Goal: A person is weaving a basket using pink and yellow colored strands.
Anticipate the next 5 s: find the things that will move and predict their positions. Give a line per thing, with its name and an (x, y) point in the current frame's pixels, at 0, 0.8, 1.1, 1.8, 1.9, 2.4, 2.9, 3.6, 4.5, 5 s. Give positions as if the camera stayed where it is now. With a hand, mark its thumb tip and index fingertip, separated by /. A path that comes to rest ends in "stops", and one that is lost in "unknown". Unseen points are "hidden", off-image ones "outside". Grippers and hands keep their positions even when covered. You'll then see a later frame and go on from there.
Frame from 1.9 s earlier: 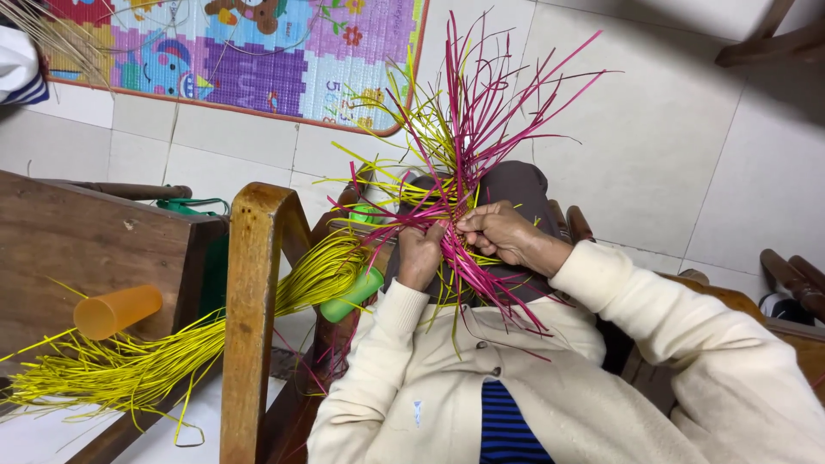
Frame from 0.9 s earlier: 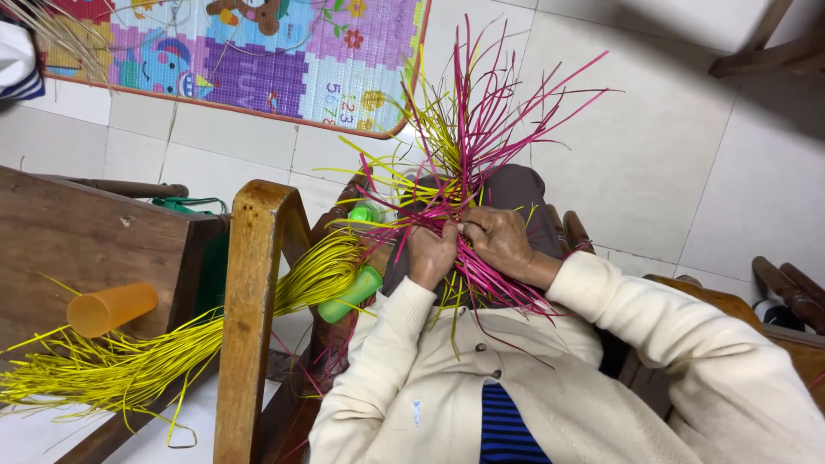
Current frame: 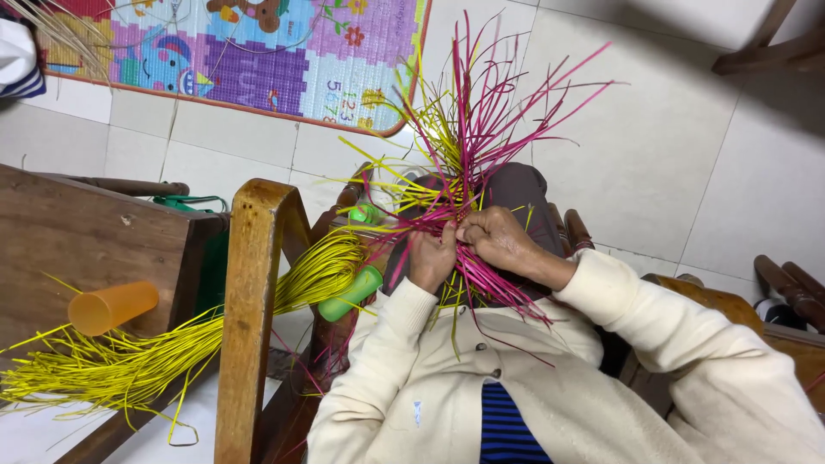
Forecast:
left hand: (450, 226)/(450, 223) (458, 218)/(454, 237) (460, 221)/(455, 223) (440, 209)/(443, 209) (436, 214)/(437, 213) (441, 223)/(443, 235) (438, 240)/(441, 239) (438, 230)/(445, 236) (444, 221)/(450, 228) (446, 218)/(448, 215)
right hand: (466, 230)/(462, 240) (477, 256)/(468, 266) (462, 223)/(454, 218) (391, 321)/(400, 326) (396, 321)/(408, 324) (456, 212)/(453, 212) (433, 239)/(432, 236) (449, 228)/(443, 229) (460, 207)/(457, 211) (458, 209)/(449, 212)

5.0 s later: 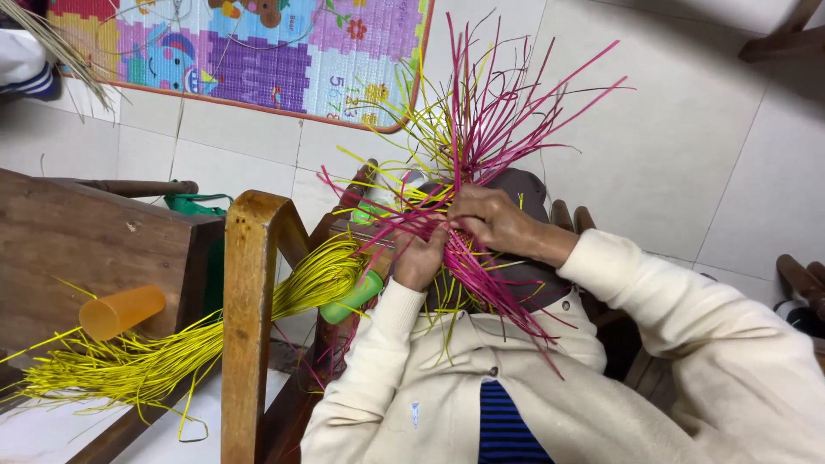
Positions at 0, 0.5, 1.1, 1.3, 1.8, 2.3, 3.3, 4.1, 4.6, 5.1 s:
partly woven pink and yellow basket: (458, 214) (462, 215) (467, 214) (466, 214) (467, 222) (461, 217) (457, 214) (461, 217) (462, 210) (464, 230)
left hand: (446, 224)/(447, 221) (448, 222)/(452, 216) (451, 217)/(450, 219) (452, 221)/(452, 220) (458, 216)/(456, 213) (459, 220)/(452, 227) (455, 222)/(448, 215) (450, 222)/(450, 216) (442, 210)/(436, 220) (433, 274)/(416, 261)
right hand: (455, 219)/(445, 222) (447, 213)/(447, 213) (479, 260)/(498, 257) (473, 245)/(485, 241) (444, 178)/(433, 181) (462, 213)/(458, 212) (456, 205)/(451, 203) (456, 217)/(452, 215) (521, 298)/(518, 296) (481, 295)/(486, 294)

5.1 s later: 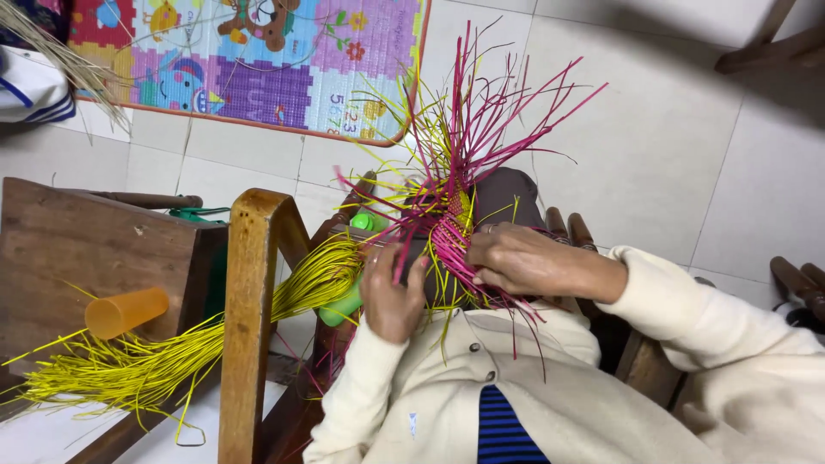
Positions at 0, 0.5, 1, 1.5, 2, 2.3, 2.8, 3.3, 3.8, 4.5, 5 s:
left hand: (427, 260)/(410, 248) (586, 463)/outside (495, 459)/(496, 450) (432, 234)/(428, 237) (432, 243)/(438, 243) (426, 244)/(434, 240) (431, 244)/(438, 237) (432, 237)/(436, 234) (434, 238)/(439, 235) (439, 231)/(441, 228) (439, 230)/(436, 239)
right hand: (472, 277)/(477, 278) (474, 278)/(484, 274) (467, 280)/(467, 273) (444, 240)/(426, 232) (442, 238)/(427, 228) (436, 235)/(434, 230) (437, 238)/(438, 242) (428, 228)/(432, 228) (441, 241)/(444, 243) (444, 227)/(435, 227) (430, 219)/(430, 219)

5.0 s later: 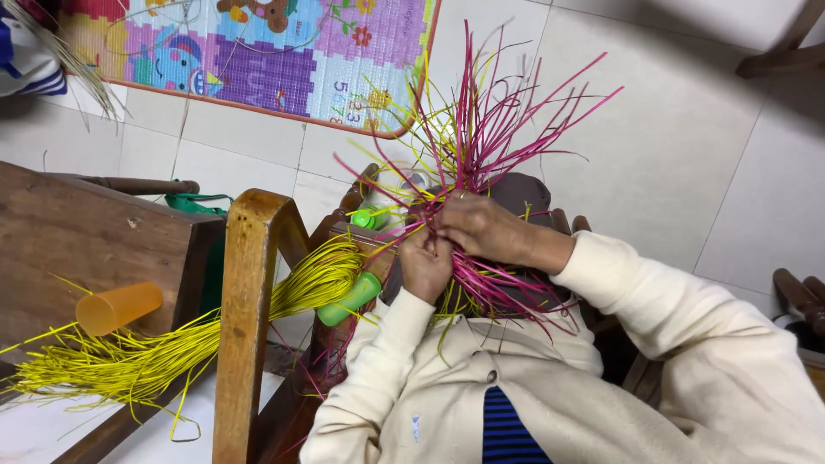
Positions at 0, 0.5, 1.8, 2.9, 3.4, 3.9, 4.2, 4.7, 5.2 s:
left hand: (447, 237)/(444, 245) (444, 237)/(449, 233) (453, 226)/(452, 237) (451, 231)/(449, 226) (450, 229)/(450, 214) (445, 227)/(442, 207) (462, 215)/(452, 213) (426, 243)/(429, 246) (435, 231)/(441, 236)
right hand: (440, 229)/(440, 228) (454, 238)/(450, 242) (459, 215)/(453, 215) (455, 228)/(448, 225) (452, 230)/(451, 230) (454, 234)/(454, 230) (399, 307)/(397, 309) (459, 228)/(452, 219) (458, 234)/(443, 218)

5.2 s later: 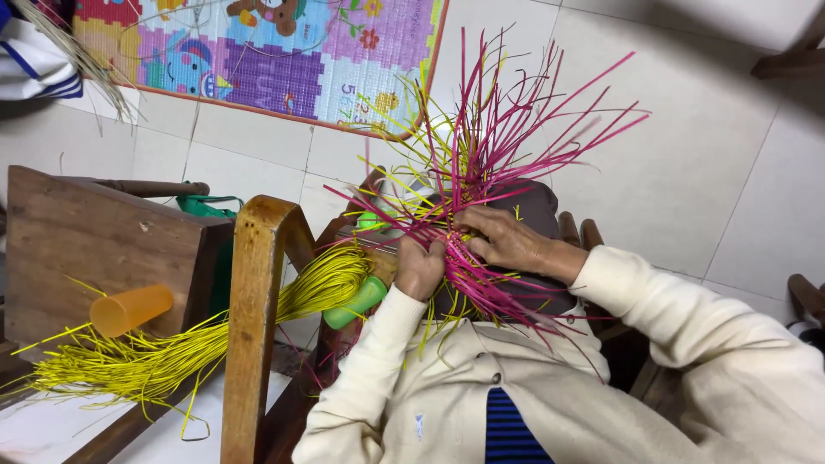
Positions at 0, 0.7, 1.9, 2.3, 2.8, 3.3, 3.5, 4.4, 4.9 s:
partly woven pink and yellow basket: (462, 224) (461, 228) (466, 222) (464, 220) (471, 220) (469, 221) (467, 219) (447, 239) (450, 250)
left hand: (442, 237)/(449, 242) (455, 243)/(458, 243) (452, 236)/(460, 232) (449, 230)/(456, 238) (460, 234)/(457, 237) (455, 232)/(459, 233) (450, 234)/(454, 237) (439, 264)/(441, 267) (433, 278)/(433, 277)
right hand: (466, 240)/(450, 225) (451, 237)/(443, 228) (458, 238)/(452, 224) (465, 237)/(464, 242) (469, 215)/(473, 210) (467, 254)/(467, 256) (468, 262)/(471, 263) (435, 240)/(426, 226) (437, 283)/(436, 275)

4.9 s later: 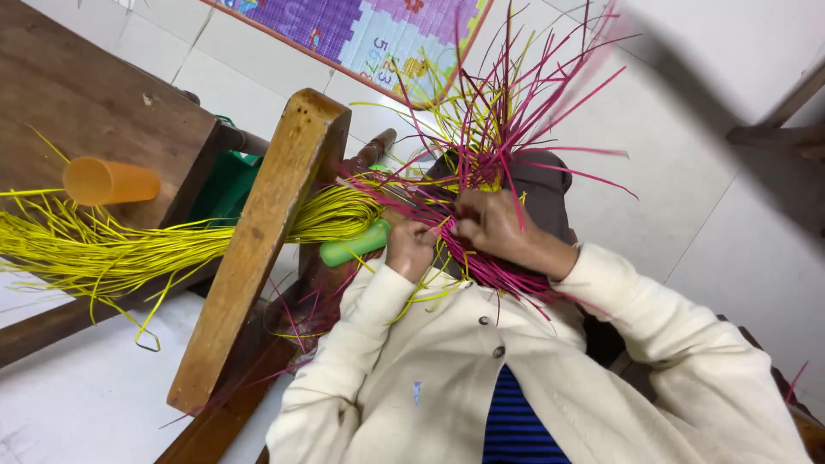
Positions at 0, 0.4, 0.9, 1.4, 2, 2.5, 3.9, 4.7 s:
partly woven pink and yellow basket: (469, 204) (467, 202) (465, 207) (479, 212) (479, 207) (483, 205) (489, 207) (486, 197)
left hand: (437, 233)/(438, 233) (435, 235)/(437, 229) (435, 236)/(446, 236) (452, 238)/(458, 233) (453, 237)/(461, 234) (455, 234)/(462, 231) (460, 230)/(464, 236) (465, 225)/(471, 226)
right hand: (461, 224)/(461, 217) (469, 223)/(467, 222) (437, 219)/(439, 222) (470, 256)/(470, 257) (454, 226)/(453, 227) (468, 245)/(466, 247) (477, 234)/(475, 245) (473, 234)/(469, 235)

